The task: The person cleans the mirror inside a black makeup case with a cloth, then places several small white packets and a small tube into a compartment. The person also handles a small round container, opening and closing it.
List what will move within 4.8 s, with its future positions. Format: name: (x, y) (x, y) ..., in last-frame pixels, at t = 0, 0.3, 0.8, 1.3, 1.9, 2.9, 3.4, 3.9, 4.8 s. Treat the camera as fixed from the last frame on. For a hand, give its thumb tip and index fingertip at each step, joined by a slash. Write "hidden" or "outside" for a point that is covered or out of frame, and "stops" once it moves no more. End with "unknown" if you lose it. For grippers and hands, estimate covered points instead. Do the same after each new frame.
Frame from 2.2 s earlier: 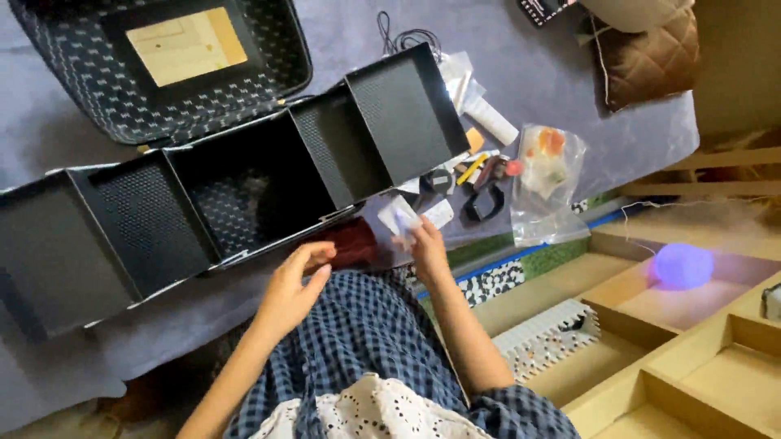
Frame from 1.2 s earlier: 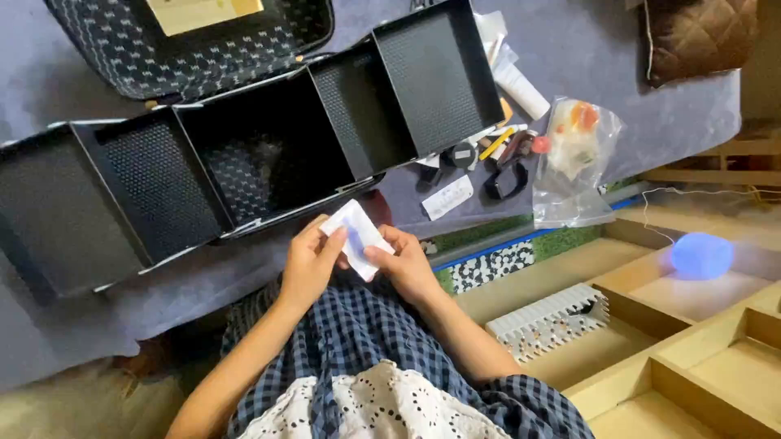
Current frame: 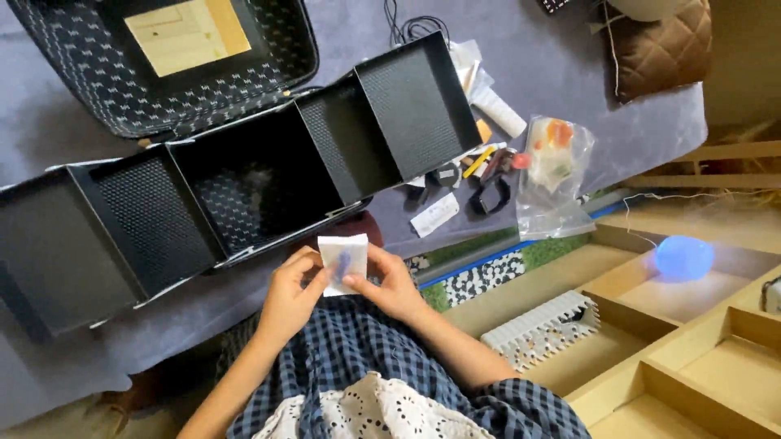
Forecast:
white packet with blue item: (343, 263) (353, 266) (356, 266) (355, 263) (344, 253) (349, 250) (345, 255) (295, 266) (365, 298)
maroon cloth: (355, 228) (355, 228) (355, 228) (355, 228) (355, 228) (355, 228) (355, 228) (397, 282) (607, 405)
left hand: (335, 267)/(335, 273) (339, 277)/(336, 277) (339, 274)/(339, 280) (334, 272)/(337, 277) (333, 267)/(331, 264) (344, 254)/(333, 260) (338, 258)/(335, 257) (294, 270)/(302, 269) (361, 295)/(368, 286)
right hand: (341, 278)/(345, 261) (343, 279)/(351, 268) (344, 275)/(353, 268) (340, 272)/(349, 263) (339, 273)/(342, 260) (361, 239)/(365, 250) (355, 254)/(356, 258) (400, 283)/(397, 264) (558, 327)/(588, 337)

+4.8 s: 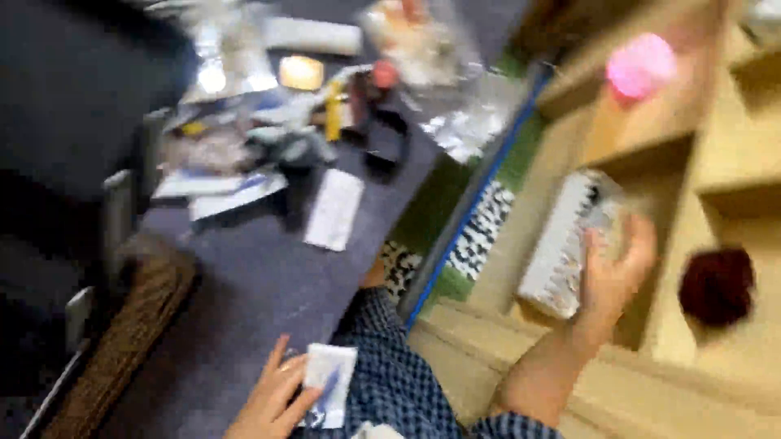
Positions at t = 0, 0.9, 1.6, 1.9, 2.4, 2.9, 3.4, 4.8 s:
white packet with blue item: (327, 384) (246, 309) (263, 319) (267, 315) (275, 316) (269, 319) (271, 321) (254, 324)
left hand: (316, 386)/(323, 364) (229, 324)/(237, 303) (228, 317)/(244, 308) (236, 317)/(250, 305) (242, 323)/(261, 305) (255, 333)/(256, 337) (253, 337)/(249, 355) (234, 323)/(252, 323)
right hand: (579, 235)/(622, 219) (264, 304)/(273, 290) (269, 320)/(276, 317) (278, 328)/(279, 317) (294, 322)/(284, 307) (288, 325)/(281, 310) (292, 323)/(287, 311) (259, 318)/(262, 318)

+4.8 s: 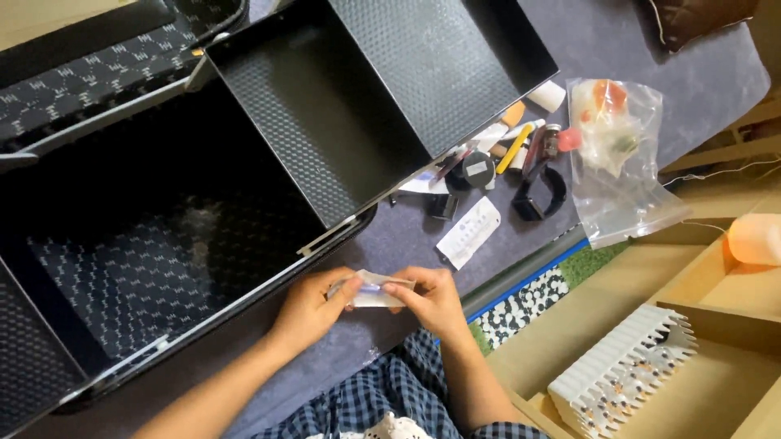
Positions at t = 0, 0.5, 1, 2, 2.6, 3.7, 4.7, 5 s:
white packet with blue item: (375, 290) (377, 280) (375, 283) (368, 290) (363, 282) (383, 300) (370, 306) (369, 306)
white packet with blue item: (425, 184) (425, 184) (425, 184) (425, 184) (406, 186) (364, 280) (360, 279) (357, 276)
left hand: (362, 281)/(371, 288) (350, 273)/(362, 278) (349, 272)/(363, 279) (357, 284)/(368, 286) (358, 280)/(368, 272) (362, 295)/(366, 276) (353, 289)/(367, 275) (350, 286)/(361, 273)
right hand: (381, 287)/(383, 289) (418, 260)/(410, 267) (399, 281)/(398, 279) (401, 281)/(404, 292) (421, 166)/(418, 170) (422, 296)/(428, 275) (399, 302)/(394, 297) (394, 304)/(390, 300)

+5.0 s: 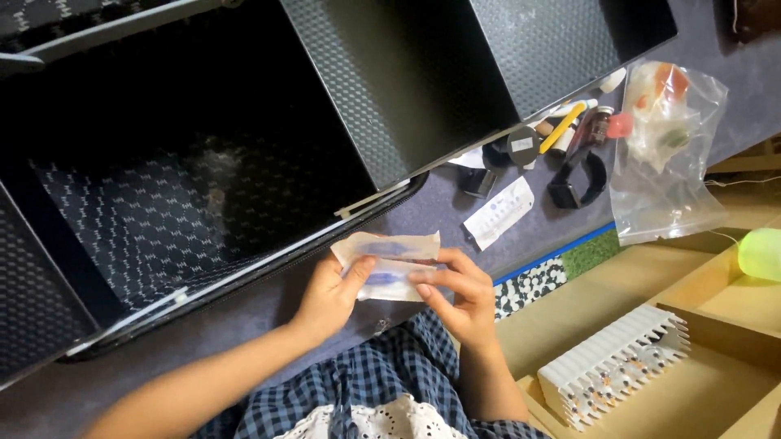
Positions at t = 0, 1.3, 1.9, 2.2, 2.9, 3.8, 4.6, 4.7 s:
white packet with blue item: (393, 280) (397, 268) (393, 268) (403, 265) (386, 280) (362, 281) (363, 274) (365, 274)
white packet with blue item: (387, 249) (395, 249) (395, 252) (409, 247) (399, 262) (386, 273) hidden hidden
white packet with blue item: (469, 159) (469, 159) (469, 159) (469, 159) (469, 159) (427, 218) (373, 277) (375, 276)
left hand: (375, 257)/(386, 245) (386, 262)/(395, 241) (374, 249)/(395, 253) (387, 271)/(393, 252) (395, 280)/(396, 258) (360, 236)/(387, 228) (370, 252)/(388, 230) (371, 252)/(392, 232)
right hand: (420, 282)/(416, 277) (425, 267)/(430, 251) (410, 265)/(421, 262) (421, 259)/(431, 259) (405, 286)/(415, 278) (444, 235)/(440, 237) (386, 314)/(381, 282) (401, 303)/(396, 286)

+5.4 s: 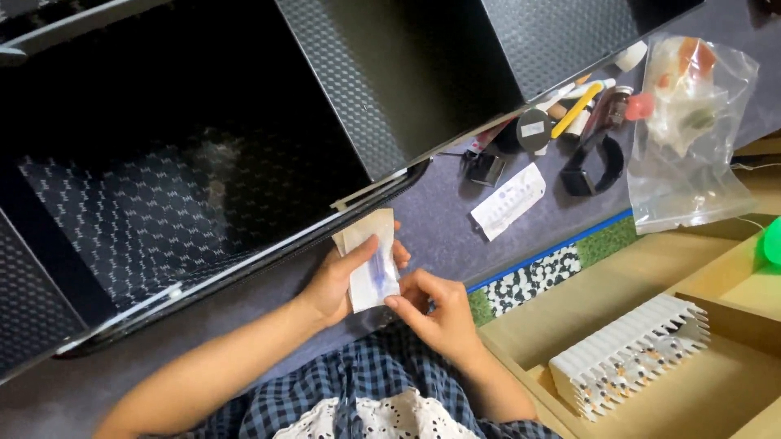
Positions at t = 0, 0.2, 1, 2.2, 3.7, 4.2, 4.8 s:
white packet with printed back: (508, 201) (508, 201) (508, 201) (508, 201) (561, 220) (414, 267) (399, 267)
left hand: (375, 240)/(396, 228) (378, 242)/(398, 236) (383, 247)/(403, 253) (388, 248)/(410, 241) (390, 255)/(399, 233) (377, 247)/(392, 223) (390, 248)/(385, 223)
right hand: (387, 299)/(402, 304) (380, 306)/(397, 306) (382, 299)/(404, 311) (391, 274)/(412, 297) (570, 240)/(569, 239) (455, 260)/(466, 260) (433, 289)/(435, 274)

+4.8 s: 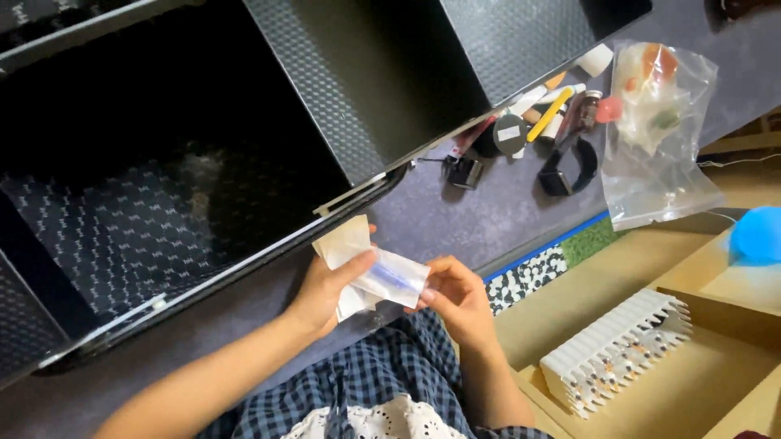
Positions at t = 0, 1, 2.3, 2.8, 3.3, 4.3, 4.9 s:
white packet with printed back: (386, 274) (383, 271) (375, 269) (377, 271) (384, 280) (377, 275) (365, 277)
left hand: (376, 256)/(370, 231) (378, 255)/(371, 234) (386, 264)/(377, 236) (384, 265)/(380, 241) (384, 265)/(382, 245) (382, 267)/(382, 241) (382, 273)/(387, 254)
right hand: (420, 294)/(421, 280) (412, 285)/(411, 278) (391, 286)/(395, 287) (395, 289)/(405, 299) (398, 300)/(406, 313) (392, 305)/(408, 310) (395, 281)/(408, 292)

